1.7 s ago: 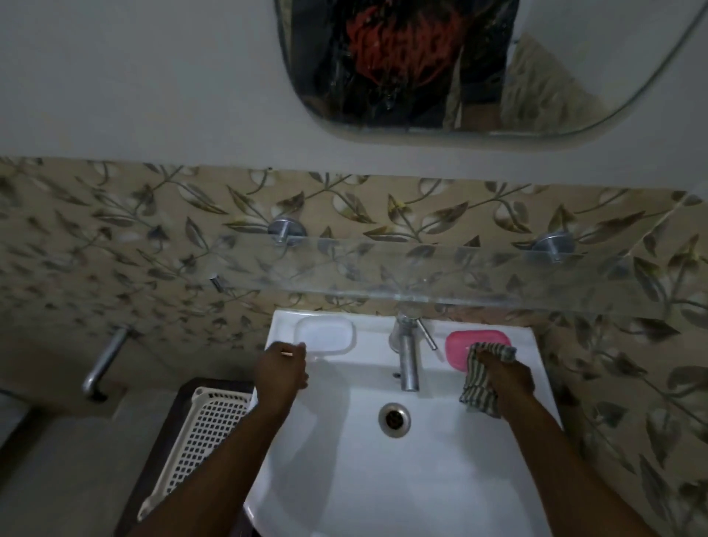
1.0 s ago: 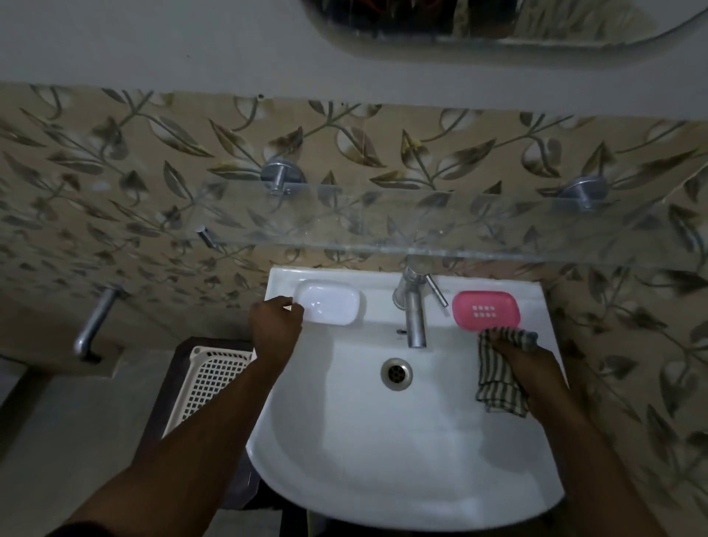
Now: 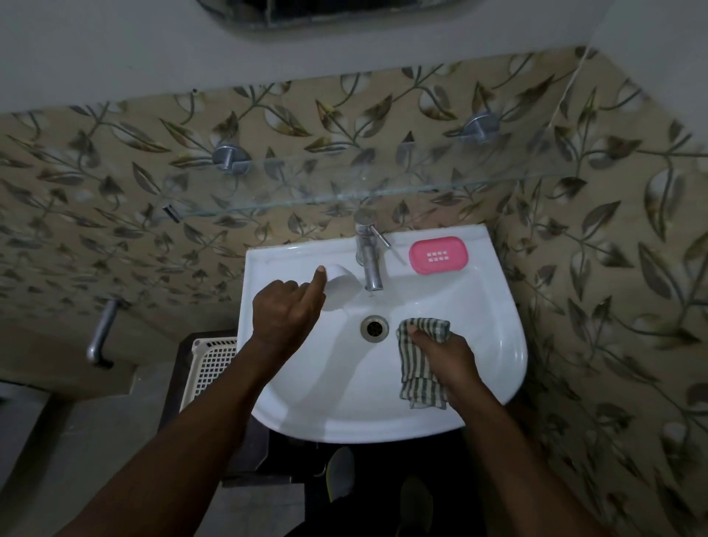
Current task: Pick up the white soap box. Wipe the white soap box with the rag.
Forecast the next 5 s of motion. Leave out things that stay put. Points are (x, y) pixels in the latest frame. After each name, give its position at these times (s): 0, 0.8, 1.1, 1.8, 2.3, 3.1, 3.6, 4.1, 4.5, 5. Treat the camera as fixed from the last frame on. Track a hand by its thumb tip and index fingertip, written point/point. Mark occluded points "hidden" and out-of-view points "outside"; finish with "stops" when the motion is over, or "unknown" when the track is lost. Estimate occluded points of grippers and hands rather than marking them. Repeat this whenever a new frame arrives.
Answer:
white soap box lid: (336, 287) (331, 267) (346, 289) (308, 281) (313, 286) (323, 272) (338, 301) (325, 268) (316, 263) (307, 258)
green striped rag: (421, 362) (418, 351) (393, 330) (353, 273) (318, 285) (325, 313) (336, 280) (337, 320) (354, 286) (331, 294)
left hand: (307, 281)/(316, 264) (305, 261)/(316, 249) (311, 285)/(309, 270) (266, 246)/(307, 241) (283, 244)/(334, 247) (295, 232)/(336, 238) (325, 242)/(361, 257) (305, 219)/(331, 233) (313, 236)/(335, 228) (299, 241)/(328, 230)
right hand: (409, 325)/(416, 336) (408, 314)/(408, 320) (375, 299)/(371, 305) (337, 262)/(348, 264) (304, 288)/(302, 282) (316, 308)/(307, 306) (366, 261)/(354, 265) (326, 301)/(326, 298) (328, 250)/(319, 255) (316, 252)/(329, 264)

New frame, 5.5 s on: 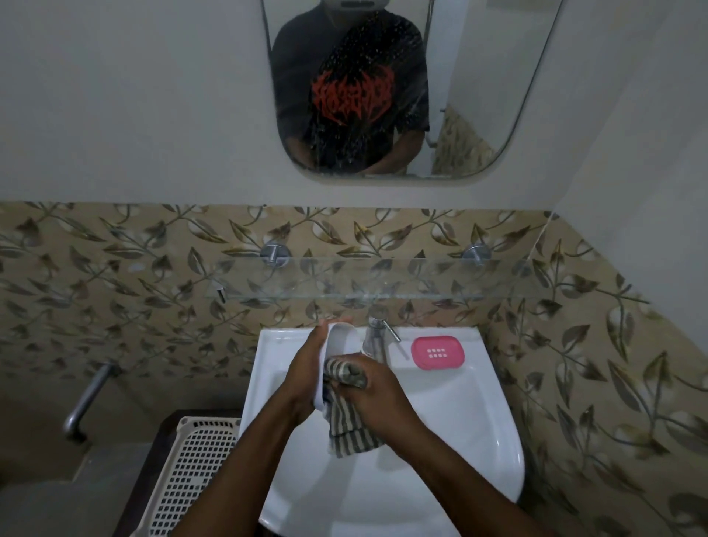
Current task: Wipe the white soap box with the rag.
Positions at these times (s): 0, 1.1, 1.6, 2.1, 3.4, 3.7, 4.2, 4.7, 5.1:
white soap box lid: (335, 351) (330, 353) (338, 352) (346, 376) (330, 365) (345, 387) (330, 347) (362, 358) (370, 347)
green striped rag: (345, 406) (337, 353) (342, 390) (358, 379) (380, 414) (394, 404) (350, 368) (416, 343) (416, 315)
left hand: (328, 321)/(354, 325) (320, 316)/(358, 333) (322, 316)/(347, 329) (343, 323)/(364, 342) (311, 323)/(325, 322) (333, 323)/(332, 349) (303, 317)/(333, 351) (318, 329)/(345, 332) (342, 318)/(373, 328)
right hand: (337, 380)/(327, 373) (334, 357)/(334, 362) (355, 388)/(350, 381) (376, 386)/(365, 376) (378, 379)/(379, 371) (411, 376)/(413, 372) (343, 377)/(348, 328) (398, 335)/(395, 321) (402, 314)/(389, 301)

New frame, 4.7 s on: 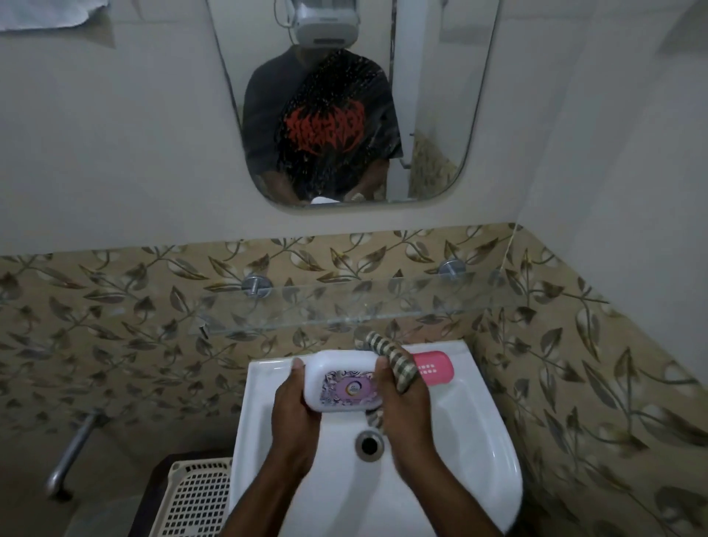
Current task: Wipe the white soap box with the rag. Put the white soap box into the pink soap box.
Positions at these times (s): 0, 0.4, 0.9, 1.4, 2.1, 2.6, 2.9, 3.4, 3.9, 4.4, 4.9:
white soap box lid: (344, 381) (349, 370) (323, 333) (336, 347) (347, 385) (341, 388) (272, 427) (227, 471) (288, 403) (444, 377) (487, 397)
green striped rag: (395, 361) (391, 334) (348, 370) (358, 359) (382, 368) (360, 442) (335, 437) (299, 379) (291, 381) stops
left hand: (299, 357)/(327, 357) (320, 344)/(351, 351) (322, 332)/(338, 332) (325, 346)/(348, 342) (324, 362)/(347, 360) (332, 382)/(349, 397) (246, 404)/(259, 403) (231, 448)/(230, 446) (288, 384)/(290, 385) (417, 349)/(432, 363) (435, 387)/(412, 349)
right hand: (377, 355)/(373, 341) (376, 335)/(365, 323) (333, 376)/(354, 343) (345, 361)/(362, 333) (373, 361)/(356, 365) (359, 421)/(357, 415) (341, 421)/(322, 426) (295, 373)/(305, 377) (311, 362)/(296, 380) (423, 360)/(433, 362) (475, 371)/(477, 388)

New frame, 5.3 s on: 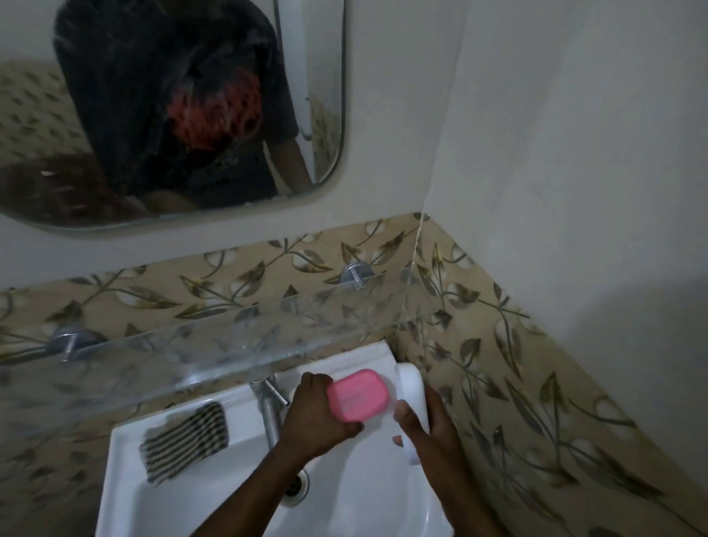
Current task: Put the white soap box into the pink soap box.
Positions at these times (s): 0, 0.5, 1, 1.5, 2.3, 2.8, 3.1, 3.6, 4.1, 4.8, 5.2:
white soap box lid: (413, 412) (337, 374) (239, 380) (190, 454) (205, 458) (208, 459) (203, 470) (176, 376) (213, 356) (239, 307) (249, 304)
pink soap box base: (358, 396) (275, 395) (185, 431) (119, 536) (144, 522) (154, 516) (145, 531) (155, 416) (209, 390) (246, 340) (253, 333)
left hand: (364, 428)/(335, 386) (282, 441)/(257, 369) (135, 414)/(200, 386) (123, 455)/(202, 452) (144, 448)/(210, 437) (156, 442)/(215, 437) (147, 433)/(200, 437) (86, 412)/(77, 368) (141, 412)/(95, 353) (190, 371)/(161, 313) (208, 347)/(193, 301)
right hand: (392, 400)/(407, 376) (299, 441)/(321, 344) (166, 472)/(219, 343) outside/(54, 475) outside/(58, 505) outside/(70, 499) (198, 536)/(69, 506) (147, 505)/(150, 370) (216, 426)/(191, 348) (256, 356)/(249, 296) (265, 344)/(262, 297)

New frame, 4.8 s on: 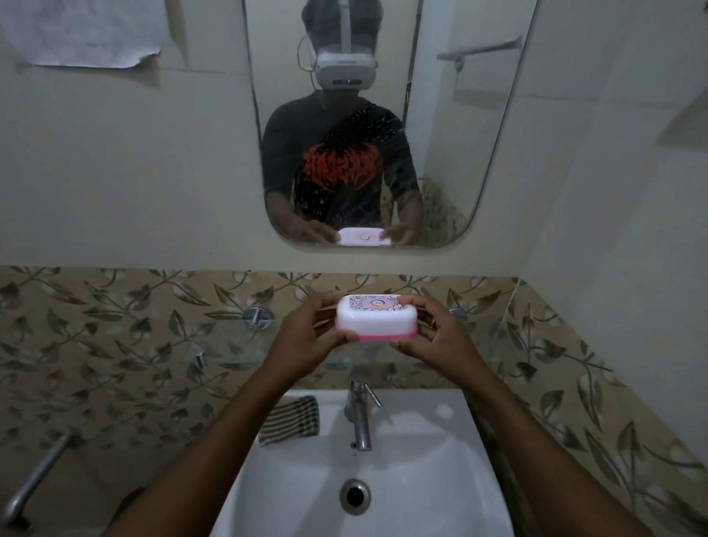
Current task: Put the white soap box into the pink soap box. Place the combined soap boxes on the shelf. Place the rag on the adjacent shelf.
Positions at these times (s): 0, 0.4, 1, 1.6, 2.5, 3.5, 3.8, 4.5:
pink soap box base: (377, 338) (369, 342) (363, 346) (371, 347) (371, 347) hidden hidden hidden
green striped rag: (290, 421) (290, 421) (290, 421) (281, 413) (239, 406) outside outside outside
left hand: (352, 341)/(344, 301) (347, 338)/(343, 304) (335, 334)/(321, 310) (251, 448)/(255, 463) (236, 403)/(249, 411) outside outside outside
right hand: (393, 345)/(399, 303) (385, 346)/(390, 313) (381, 344)/(393, 309) (284, 444)/(289, 416) (251, 415)/(255, 425) (154, 490)/(155, 481) (142, 508)/(144, 502) (170, 505)/(174, 497)

